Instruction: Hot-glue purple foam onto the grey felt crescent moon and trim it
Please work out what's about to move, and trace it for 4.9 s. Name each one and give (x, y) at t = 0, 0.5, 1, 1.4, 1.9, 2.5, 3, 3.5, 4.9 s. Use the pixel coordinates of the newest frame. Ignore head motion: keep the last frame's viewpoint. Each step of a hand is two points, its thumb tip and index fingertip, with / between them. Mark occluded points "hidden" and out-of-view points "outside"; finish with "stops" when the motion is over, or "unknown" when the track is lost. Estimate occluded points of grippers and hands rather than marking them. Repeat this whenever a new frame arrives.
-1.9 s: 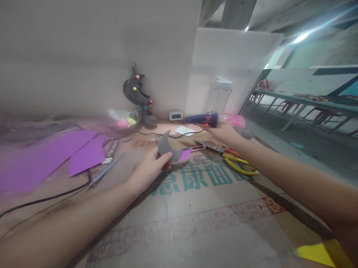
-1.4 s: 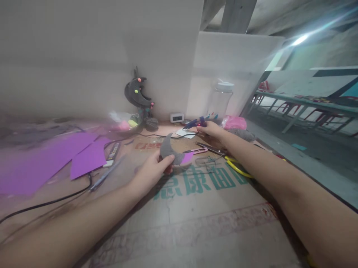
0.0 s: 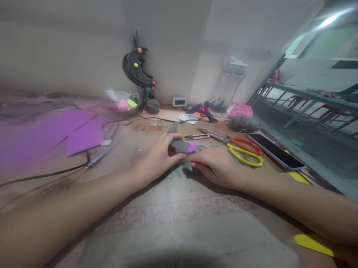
left hand: (185, 155)/(183, 139) (185, 153)/(182, 140) (187, 154)/(182, 137) (173, 134)/(181, 138) (181, 140)/(176, 127) (187, 153)/(185, 144) (183, 153)/(183, 146) (184, 154)/(184, 149) (180, 143)/(180, 146)
right hand: (193, 162)/(187, 162) (200, 155)/(191, 155) (200, 144)/(194, 145) (197, 148)/(196, 154) (197, 144)/(197, 150) (197, 144)/(196, 149) (198, 146)/(197, 152) (198, 145)/(198, 150) (206, 136)/(199, 133)

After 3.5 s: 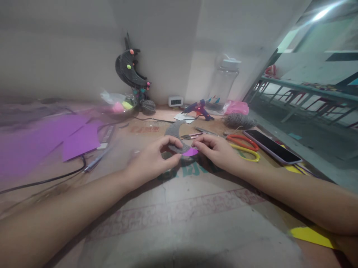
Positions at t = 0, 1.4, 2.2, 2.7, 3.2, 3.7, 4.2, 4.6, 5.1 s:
grey crescent moon with purple tip: (175, 141) (175, 139) (179, 143) (178, 143) (179, 143) (179, 148) (176, 143) (179, 145) (175, 140)
left hand: (181, 154)/(180, 149) (175, 143)/(176, 146) (180, 150)/(181, 140) (179, 146)/(181, 142) (180, 146)/(181, 141) (181, 151)/(183, 147) (179, 153)/(184, 148) (177, 148)/(183, 139) (172, 139)/(171, 127)
right hand: (194, 144)/(194, 149) (201, 135)/(195, 132) (198, 148)/(196, 149) (199, 148)/(196, 150) (199, 148)/(195, 150) (198, 152)/(193, 154) (198, 151)/(193, 154) (198, 152)/(193, 155) (202, 149)/(191, 148)

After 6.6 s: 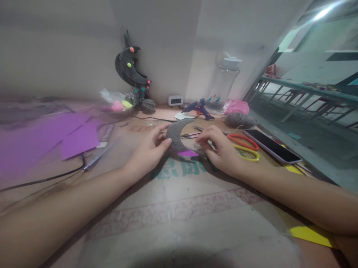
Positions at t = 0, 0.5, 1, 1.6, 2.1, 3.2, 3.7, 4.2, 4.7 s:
grey crescent moon with purple tip: (175, 138) (173, 136) (173, 137) (170, 135) (167, 134) (166, 132) stops
blue hot glue gun: (198, 107) (198, 107) (198, 107) (198, 107) (198, 107) (198, 105) (201, 103) (226, 126) (218, 145)
left hand: (174, 139)/(174, 125) (172, 137)/(173, 133) (172, 138)/(174, 133) (172, 138)/(171, 134) (177, 140)/(177, 133) (175, 137)/(174, 133) stops
right hand: (201, 142)/(197, 144) (199, 142)/(197, 146) (196, 144)/(197, 146) (193, 148)/(193, 146) (196, 145)/(197, 145) (201, 116)/(204, 107) (200, 112)/(202, 109) (213, 134)/(212, 135) (208, 152)/(210, 151)

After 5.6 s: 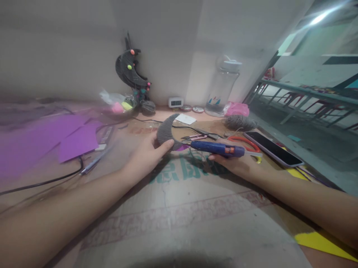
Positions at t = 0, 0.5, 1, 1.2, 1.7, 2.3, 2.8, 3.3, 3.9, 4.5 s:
blue hot glue gun: (217, 149) (217, 149) (217, 148) (217, 148) (225, 112) (198, 109) stops
left hand: (174, 140)/(175, 134) (174, 140)/(175, 134) (175, 140)/(175, 134) (176, 141)/(177, 135) (176, 140)/(176, 134) (176, 140)/(176, 133) (172, 136)/(170, 133) (174, 141)/(173, 131) (171, 136)/(170, 127) (176, 141)/(174, 130)
right hand: (206, 155)/(210, 153) (206, 155)/(208, 153) (208, 154)/(209, 152) (208, 153)/(211, 151) (214, 119)/(212, 126) (197, 114)/(199, 115) (197, 136)/(201, 138) (197, 142)/(197, 147) (200, 142)/(202, 140) (195, 155)/(195, 159)

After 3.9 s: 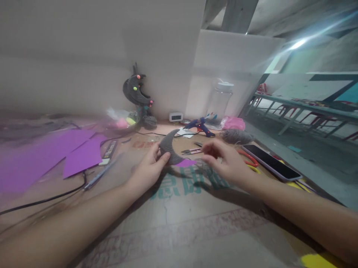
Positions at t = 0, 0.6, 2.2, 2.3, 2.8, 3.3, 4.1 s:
grey crescent moon with purple tip: (167, 147) (170, 149) (174, 152) (174, 152) (176, 153) (175, 152) (179, 156)
left hand: (173, 151)/(171, 142) (177, 156)/(175, 145) (177, 157)/(176, 162) (176, 156)/(174, 165) (179, 159)/(178, 166) (177, 157)/(177, 160) (182, 162)/(182, 164)
right hand: (199, 156)/(201, 154) (195, 170)/(196, 173) (191, 167)/(191, 172) (191, 167)/(191, 171) (191, 164)/(190, 168) (187, 171)/(184, 149) (185, 176)/(184, 176)

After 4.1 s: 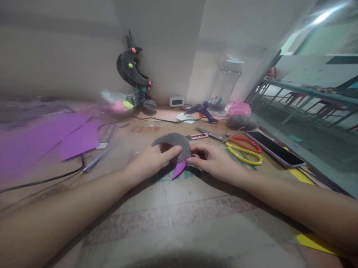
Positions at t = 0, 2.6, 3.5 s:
grey crescent moon with purple tip: (179, 141) hidden (168, 131)
blue hot glue gun: (201, 109) (209, 151) (208, 153)
right hand: (185, 161)/(185, 161) (199, 160)/(208, 159) (198, 163)/(206, 161)

